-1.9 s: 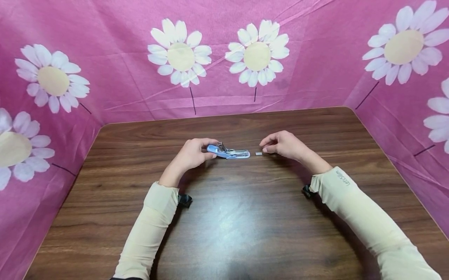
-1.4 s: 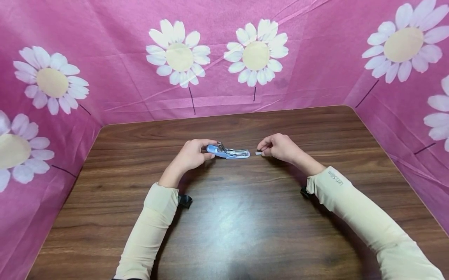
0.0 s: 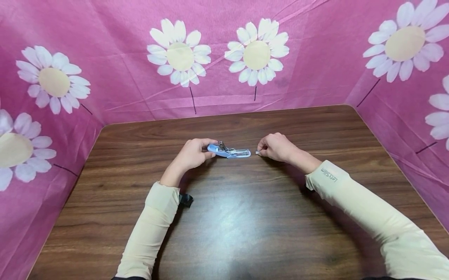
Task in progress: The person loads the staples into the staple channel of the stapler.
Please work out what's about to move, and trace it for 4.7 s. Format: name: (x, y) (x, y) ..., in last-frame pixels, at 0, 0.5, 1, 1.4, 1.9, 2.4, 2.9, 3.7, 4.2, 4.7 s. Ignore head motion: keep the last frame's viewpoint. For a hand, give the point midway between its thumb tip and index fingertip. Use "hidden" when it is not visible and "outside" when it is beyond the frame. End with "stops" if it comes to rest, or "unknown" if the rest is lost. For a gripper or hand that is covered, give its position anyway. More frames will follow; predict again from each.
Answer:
small silver strip of staples: (258, 152) (260, 148) (260, 140) (261, 136) (257, 137) (253, 137) (249, 138) (246, 141) (244, 142) (242, 143)
right hand: (265, 154) (266, 149) (267, 140) (266, 136) (262, 136) (257, 137) (253, 138) (249, 141) (247, 143) (245, 144)

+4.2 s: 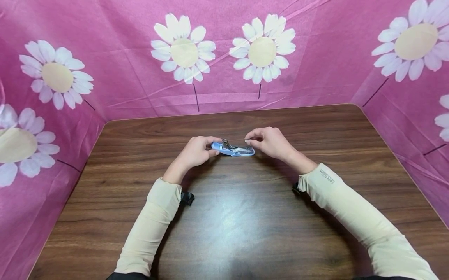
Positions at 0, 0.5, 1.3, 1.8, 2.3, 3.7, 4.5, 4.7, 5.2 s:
small silver strip of staples: (248, 141) (245, 142) (243, 147) (242, 148) (243, 148) (242, 149) hidden hidden hidden
right hand: (251, 141) (249, 143) (246, 148) (246, 149) (246, 149) (246, 150) (254, 149) stops

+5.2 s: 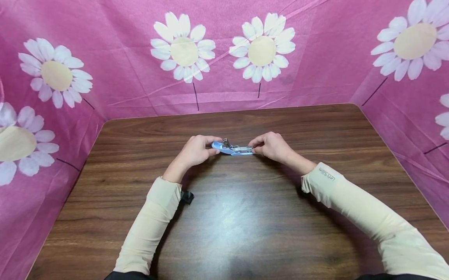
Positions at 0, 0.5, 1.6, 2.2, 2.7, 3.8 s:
light blue stapler: (233, 150) (232, 150) (236, 149) (241, 147) stops
left hand: (225, 145) (225, 145) (231, 139) (243, 141) (247, 145) (249, 147)

